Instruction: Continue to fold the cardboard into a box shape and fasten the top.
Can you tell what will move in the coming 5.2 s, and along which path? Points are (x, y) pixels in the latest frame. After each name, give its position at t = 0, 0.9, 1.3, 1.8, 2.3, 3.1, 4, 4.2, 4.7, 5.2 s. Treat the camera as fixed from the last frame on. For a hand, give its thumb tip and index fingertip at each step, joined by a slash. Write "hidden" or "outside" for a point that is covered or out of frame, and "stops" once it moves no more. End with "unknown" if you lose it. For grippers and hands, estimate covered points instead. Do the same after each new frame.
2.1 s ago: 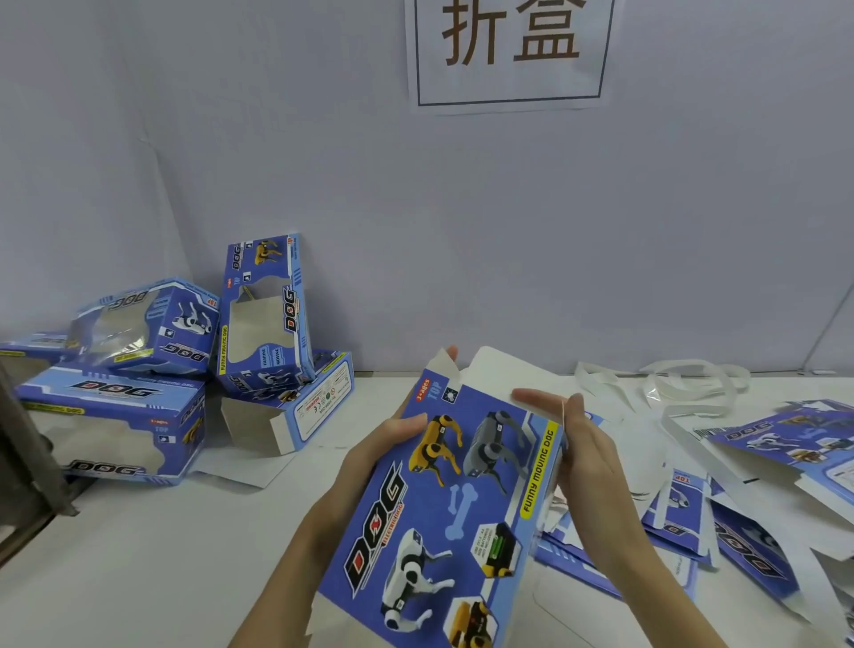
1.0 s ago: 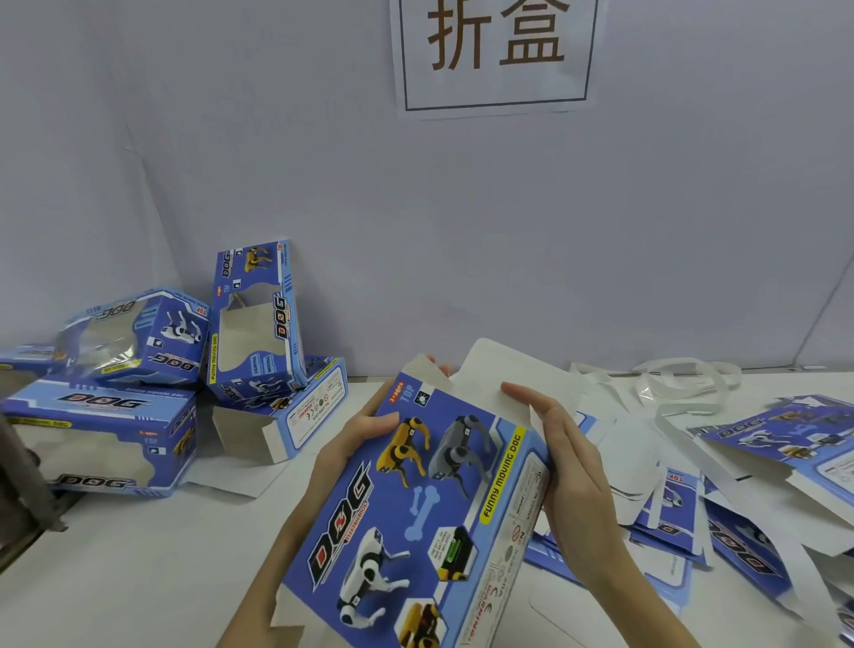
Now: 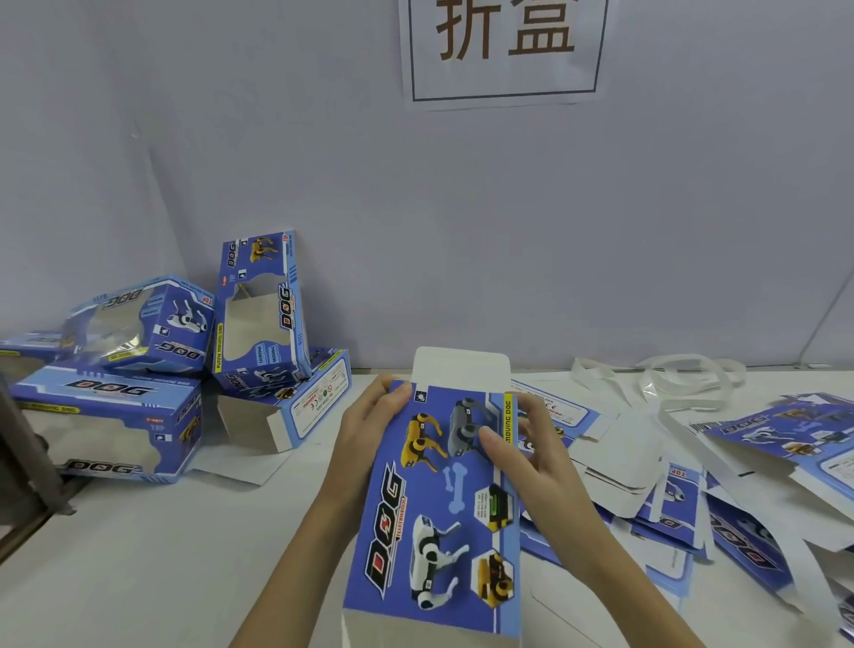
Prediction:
blue robot dog toy box: (443, 505) (449, 464) (407, 428) (420, 425) (447, 434) (394, 398) (425, 388) (420, 398) (487, 422) (455, 473)
left hand: (409, 385)/(407, 407) (469, 476)/(453, 379) (461, 465)/(428, 368) (394, 372)/(358, 313) (410, 381)/(386, 328) (332, 355)/(308, 342) (453, 445)/(404, 378) (457, 451)/(406, 376) (430, 385)/(422, 370) (434, 382)/(435, 385)
right hand: (487, 433)/(492, 400) (489, 458)/(481, 415) (460, 472)/(460, 411) (476, 439)/(516, 343) (481, 433)/(518, 327) (469, 425)/(466, 403) (517, 429)/(488, 405) (444, 454)/(459, 421) (553, 398)/(540, 397) (503, 400)/(490, 389)

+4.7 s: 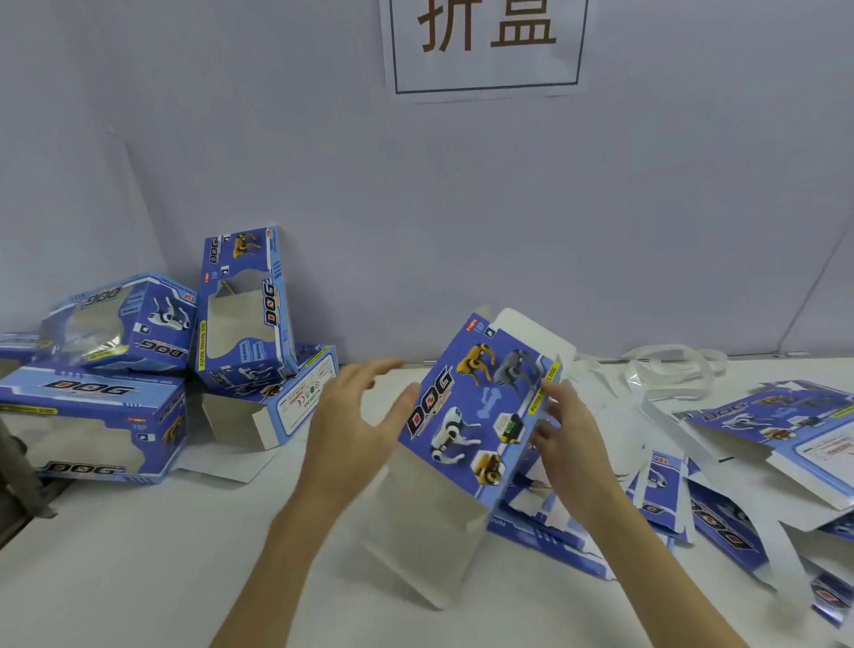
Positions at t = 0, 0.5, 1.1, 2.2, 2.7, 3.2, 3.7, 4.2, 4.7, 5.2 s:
blue robot dog toy box: (474, 414) (441, 465) (455, 489) (456, 520) (449, 537) (447, 529) (454, 532) (449, 529) (452, 498) (454, 498)
left hand: (415, 378)/(406, 363) (419, 375)/(420, 378) (419, 387)/(400, 391) (430, 380)/(441, 407) (422, 375)/(453, 430) (426, 383)/(431, 408) (438, 389)/(434, 409) (426, 385)/(421, 412) (436, 384)/(422, 338) (424, 369)/(416, 360)
right hand: (537, 389)/(526, 388) (487, 392)/(475, 382) (492, 398)/(477, 380) (487, 389)/(463, 397) (488, 382)/(465, 405) (485, 389)/(462, 393) (474, 393)/(463, 408) (483, 388)/(462, 404) (511, 359)/(486, 350) (513, 382)/(473, 361)

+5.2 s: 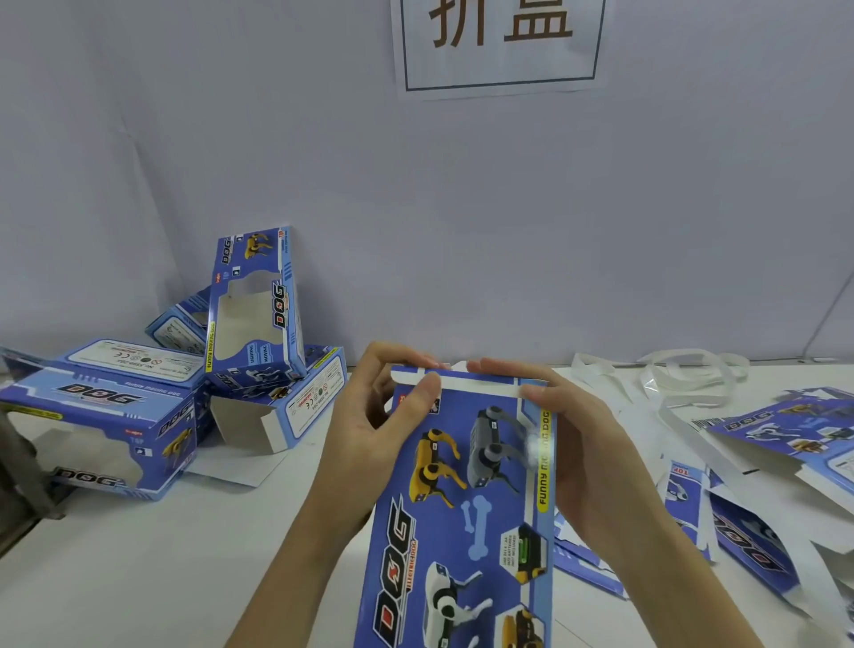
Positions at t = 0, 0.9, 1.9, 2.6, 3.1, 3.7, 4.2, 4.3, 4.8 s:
blue robot dog toy box: (464, 514) (438, 532) (432, 524) (428, 534) (432, 534) (420, 474) (416, 444) (401, 418) (424, 409)
left hand: (434, 377)/(425, 367) (429, 379)/(418, 387) (424, 388)/(415, 386) (429, 390)/(420, 396) (422, 385)/(412, 409) (371, 371)/(377, 375) (366, 357)/(371, 362) (341, 351)/(348, 341) (312, 355)/(361, 370)
right hand: (527, 391)/(485, 368) (512, 392)/(485, 384) (505, 398)/(490, 375) (496, 400)/(495, 407) (508, 393)/(488, 407) (444, 455)/(462, 370) (461, 436)/(476, 366) (468, 441)/(478, 369) (480, 458)/(482, 375)

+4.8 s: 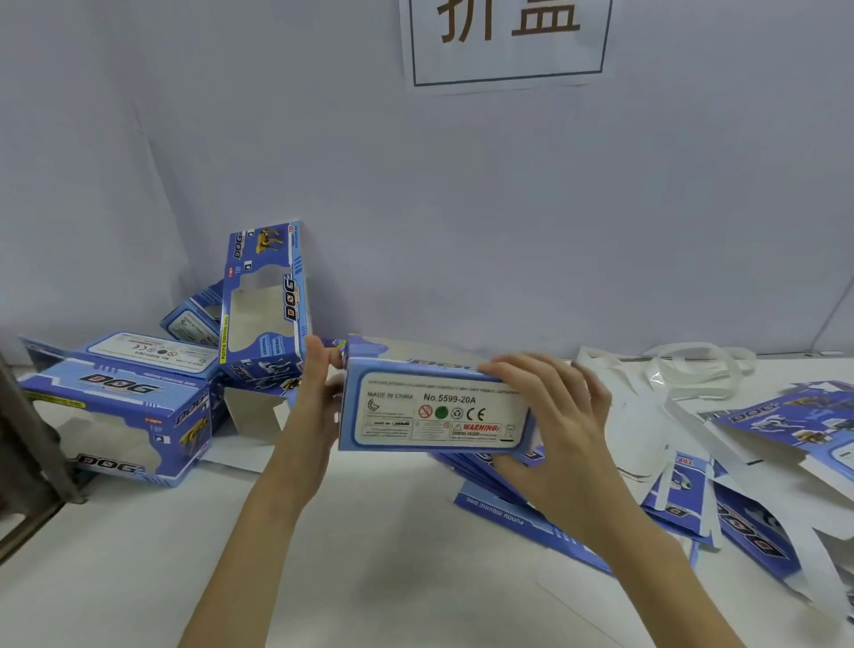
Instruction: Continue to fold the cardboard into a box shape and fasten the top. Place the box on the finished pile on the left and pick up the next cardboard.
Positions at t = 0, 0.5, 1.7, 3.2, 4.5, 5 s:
blue robot dog toy box: (434, 398) (452, 339) (441, 403) (452, 425) (409, 396) (399, 356)
left hand: (326, 344)/(372, 361) (419, 397)/(371, 347) (498, 453)/(460, 393) (416, 366)/(419, 351) (391, 350)/(366, 321) (330, 365)/(370, 374)
right hand: (488, 446)/(490, 365) (461, 410)/(514, 375) (448, 473)/(496, 403) (505, 387)/(484, 376) (437, 460)/(470, 372) (447, 435)/(458, 379)

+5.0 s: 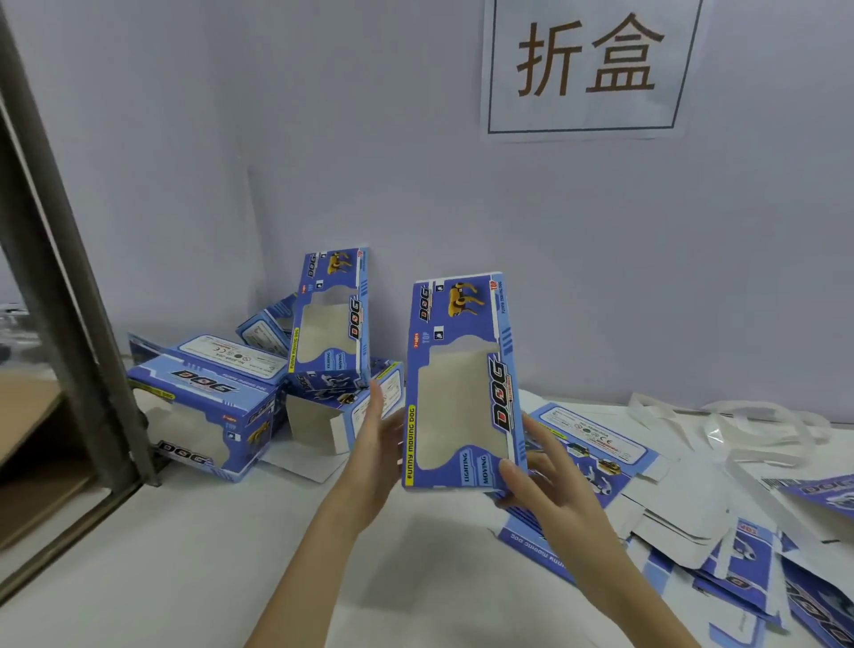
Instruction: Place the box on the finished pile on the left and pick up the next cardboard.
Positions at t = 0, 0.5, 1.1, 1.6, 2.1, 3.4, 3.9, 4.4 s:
blue robot dog toy box: (458, 383) (242, 331) (255, 328) stops
blue robot dog toy box: (587, 461) (587, 461) (566, 464) (573, 312) (513, 464) (511, 430) (514, 423) (499, 429)
left hand: (391, 385)/(425, 397) (387, 448)/(403, 453) (424, 447)/(440, 465) (457, 423)/(451, 409) (461, 445)/(445, 415) (510, 408)/(482, 453) unknown
right hand: (504, 466)/(515, 412) (314, 354)/(343, 338) (510, 473)/(534, 448) (648, 297)/(620, 327) (594, 438)/(561, 446) (536, 437)/(526, 424) (527, 426)/(525, 416) (522, 442)/(529, 418)

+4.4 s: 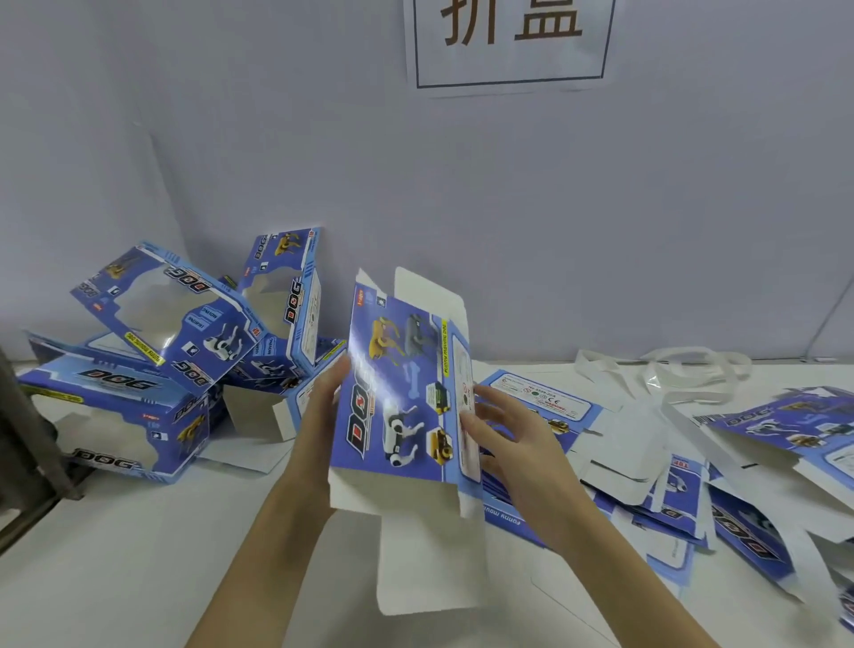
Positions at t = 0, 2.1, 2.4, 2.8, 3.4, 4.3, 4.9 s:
blue robot dog toy box: (404, 394) (456, 446) (447, 457) (444, 457) (453, 475) (468, 485) (460, 488)
left hand: (358, 355)/(391, 358) (442, 402)/(395, 328) (434, 395)/(411, 336) (428, 411)/(413, 342) (431, 436)/(426, 367) (431, 371)/(411, 381) (420, 358)/(432, 382)
right hand: (467, 408)/(475, 384) (481, 398)/(506, 329) (493, 412)/(501, 359) (487, 403)/(500, 328) (535, 369)/(502, 337) (505, 379)/(500, 360) (530, 366)/(491, 355)

